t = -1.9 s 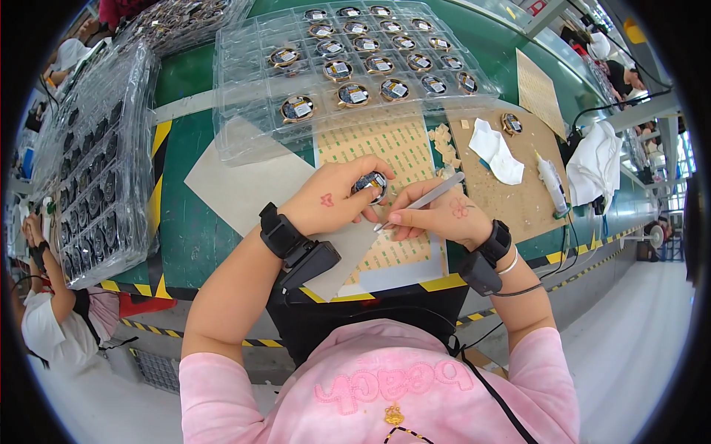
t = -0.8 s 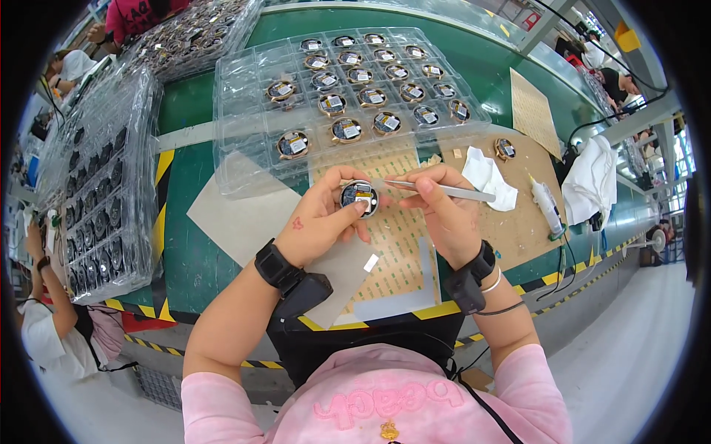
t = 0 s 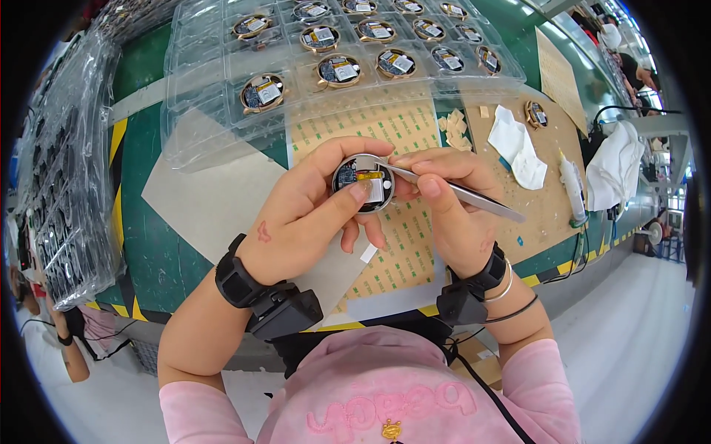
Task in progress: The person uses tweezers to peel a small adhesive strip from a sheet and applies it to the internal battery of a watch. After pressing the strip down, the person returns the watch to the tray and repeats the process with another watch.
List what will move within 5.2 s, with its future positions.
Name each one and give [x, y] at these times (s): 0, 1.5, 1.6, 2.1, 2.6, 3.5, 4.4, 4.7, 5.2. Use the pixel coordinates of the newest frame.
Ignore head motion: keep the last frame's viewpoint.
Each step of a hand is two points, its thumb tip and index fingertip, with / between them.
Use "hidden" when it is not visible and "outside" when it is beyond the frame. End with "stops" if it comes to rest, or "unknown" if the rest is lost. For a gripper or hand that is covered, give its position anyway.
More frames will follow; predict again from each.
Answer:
metal tweezers: [455, 191] [443, 195] [443, 195] [445, 198] [432, 215] [434, 212] [435, 215] [435, 212] [441, 212]
left hand: [365, 185]/[382, 148] [357, 180]/[382, 149] [358, 179]/[382, 150] [358, 177]/[383, 149] [353, 172]/[380, 144] [352, 168]/[385, 150] [351, 173]/[386, 155] stops
right hand: [426, 184]/[419, 169] [419, 198]/[416, 177] [419, 197]/[415, 178] [417, 197]/[415, 178] [402, 205]/[409, 186] [398, 205]/[404, 190] [394, 203]/[401, 186] [393, 199]/[399, 186] [402, 199]/[408, 186]

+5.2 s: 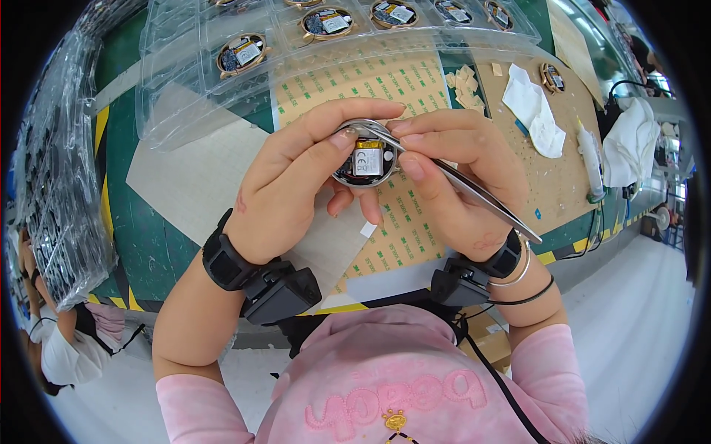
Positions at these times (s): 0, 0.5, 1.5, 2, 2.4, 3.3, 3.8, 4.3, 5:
metal tweezers: [455, 178] [469, 179] [489, 153] [484, 163] [476, 166] [483, 169] [474, 145] [487, 150] [467, 181]
round open-backed watch: [363, 153] [362, 150] [260, 63] [237, 17] stops
round open-backed watch: outside outside outside outside outside outside [300, 109] [311, 130] [332, 154]
left hand: [346, 134]/[385, 110] [352, 136]/[383, 101] [288, 87]/[272, 27] [238, 8]/outside [236, 3]/[213, 5] outside [308, 113]/[306, 78] [330, 128]/[332, 101] [345, 157]/[345, 128]
right hand: [408, 162]/[415, 146] [426, 168]/[439, 144] [442, 123]/[451, 105] [440, 129]/[452, 114] [424, 133]/[443, 121] [428, 129]/[438, 114] [429, 122]/[434, 104] [443, 128]/[443, 111] [414, 201]/[414, 190]

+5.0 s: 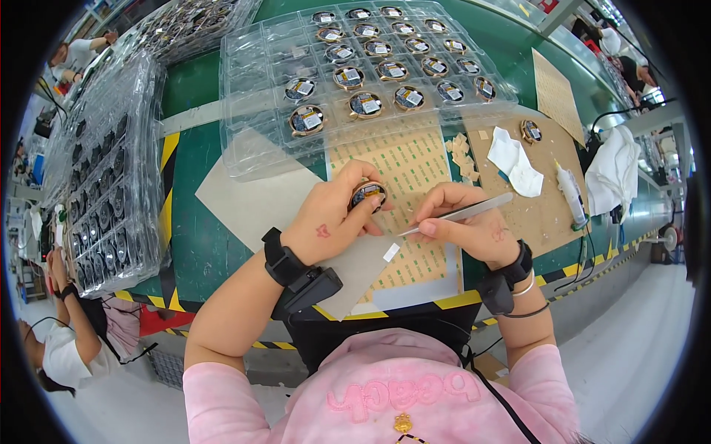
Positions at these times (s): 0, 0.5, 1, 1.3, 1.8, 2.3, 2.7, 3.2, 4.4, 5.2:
metal tweezers: [457, 214] [434, 233] [428, 231] [429, 231] [451, 221] [451, 179] [450, 181] [446, 189] [440, 195] [441, 196]
small gray adhesive strip: hidden hidden hidden hidden [393, 253] [385, 174] [386, 176] [380, 182] stops
left hand: [375, 201]/[375, 181] [378, 202]/[383, 185] [379, 200]/[389, 184] unknown
right hand: [421, 229]/[421, 223] [404, 255]/[408, 247] [399, 253]/[403, 249] [398, 253]/[406, 250] [424, 233]/[425, 232] [430, 170]/[428, 174] [431, 176]/[430, 178] [424, 181]/[423, 183] [419, 195]/[423, 186] [419, 196]/[422, 187]

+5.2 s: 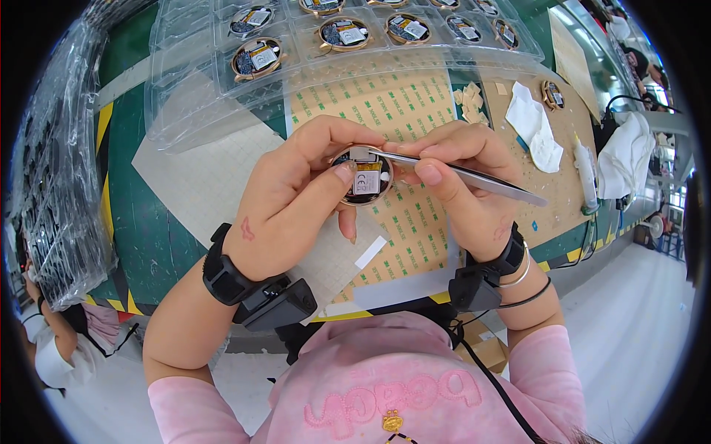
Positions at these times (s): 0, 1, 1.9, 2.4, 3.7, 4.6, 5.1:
metal tweezers: [458, 173] [446, 193] [448, 196] [447, 194] [443, 191] [453, 191] [464, 190]
left hand: [342, 165]/[373, 141] [340, 150]/[370, 135] [343, 146]/[369, 136] [348, 146]/[371, 137] [347, 150]/[371, 138] [352, 149]/[374, 134] [351, 156]/[375, 132]
right hand: [426, 172]/[429, 156] [406, 182]/[421, 168] [403, 186]/[416, 173] [403, 184]/[415, 172] [397, 183]/[409, 171] [405, 180]/[420, 161] [425, 181]/[439, 166]

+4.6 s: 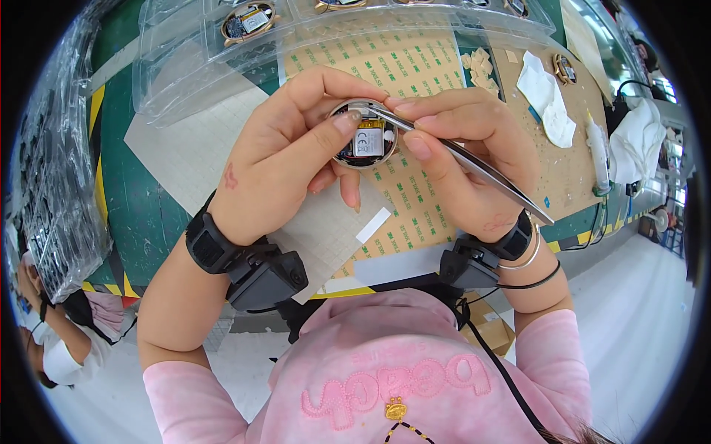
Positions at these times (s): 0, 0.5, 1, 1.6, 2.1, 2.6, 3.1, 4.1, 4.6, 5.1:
metal tweezers: [461, 155] [473, 155] [490, 162] [480, 142] [479, 145] [482, 146] [475, 151] [478, 140] [484, 124] [489, 131]
round open-backed watch: [363, 133] [362, 130] [360, 132] [347, 118] [341, 118] [312, 86] outside outside stops
round open-backed watch: outside outside outside outside outside outside outside outside [341, 108] [313, 121]
left hand: [349, 110]/[374, 97] [349, 118]/[375, 95] [355, 115]/[376, 97] [342, 105]/[372, 86] [334, 101]/[363, 85] [329, 98]/[334, 57] outside [338, 5]/[310, 1] [327, 110]/[346, 49] [309, 118]/[344, 70]
right hand: [407, 143]/[424, 122] [429, 145]/[445, 128] [442, 140]/[461, 131] [437, 122]/[454, 113] [435, 125]/[448, 113] [429, 120]/[444, 108] [420, 123]/[436, 109] [430, 114]/[445, 104] [441, 106]/[452, 92] [445, 108]/[454, 94]

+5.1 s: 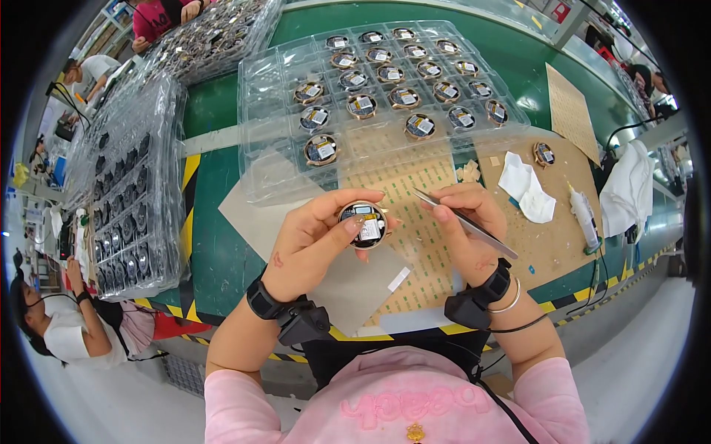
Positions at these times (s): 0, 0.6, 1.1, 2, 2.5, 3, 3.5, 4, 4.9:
metal tweezers: [467, 223] [463, 221] [446, 254] [435, 262] [431, 264] [454, 234] [445, 244] [441, 247] hidden
round open-backed watch: [362, 224] [358, 220] [376, 244] [381, 249] [380, 250] [381, 242] [384, 248] stops
small gray adhesive strip: hidden hidden hidden hidden [386, 293] [391, 229] [385, 234] [383, 237] hidden
left hand: [359, 221]/[378, 194] [364, 220]/[375, 198] [381, 249]/[387, 229] [386, 259]/[394, 241] [386, 258]/[394, 241] [384, 246]/[395, 224] [380, 244]/[392, 222] [376, 245]/[393, 224] [375, 243]/[391, 230]
right hand: [438, 212]/[444, 202] [436, 213]/[441, 204] [421, 269]/[427, 264] [406, 286]/[412, 280] [406, 291]/[413, 282] [436, 234]/[439, 226] [424, 249]/[426, 236] [420, 251]/[428, 240] unknown

